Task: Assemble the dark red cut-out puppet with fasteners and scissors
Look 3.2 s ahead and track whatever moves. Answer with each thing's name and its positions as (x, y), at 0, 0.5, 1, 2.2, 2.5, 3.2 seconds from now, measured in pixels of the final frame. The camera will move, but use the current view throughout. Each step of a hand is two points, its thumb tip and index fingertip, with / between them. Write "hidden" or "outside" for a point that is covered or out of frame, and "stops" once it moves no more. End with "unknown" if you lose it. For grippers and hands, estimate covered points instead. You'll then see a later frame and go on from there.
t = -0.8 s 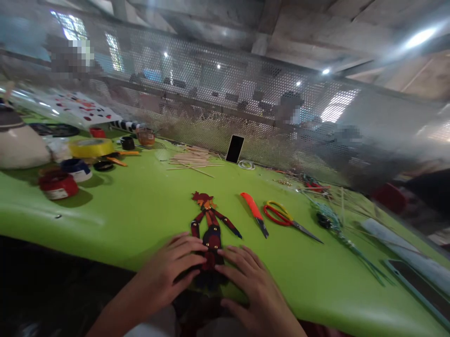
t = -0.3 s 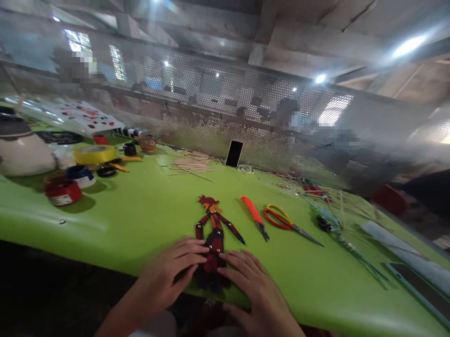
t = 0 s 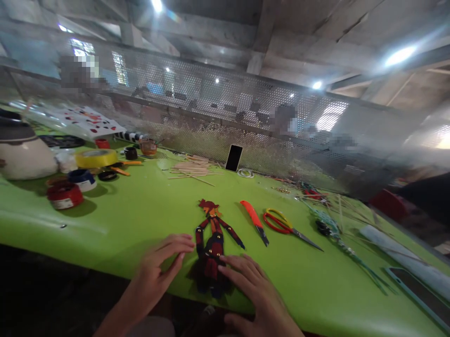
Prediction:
dark red cut-out puppet: (214, 246) (213, 245) (220, 217) (228, 221) (229, 221) (230, 217)
left hand: (184, 253)/(194, 254) (201, 230)/(195, 227) (211, 200)/(210, 200) (227, 208)/(220, 211) (227, 208)/(221, 210) (226, 200)/(222, 204)
right hand: (229, 316)/(219, 269) (234, 239)/(229, 227) (237, 210)/(235, 207) (236, 213)/(233, 213) (236, 213)/(234, 213) (242, 204)/(241, 215)

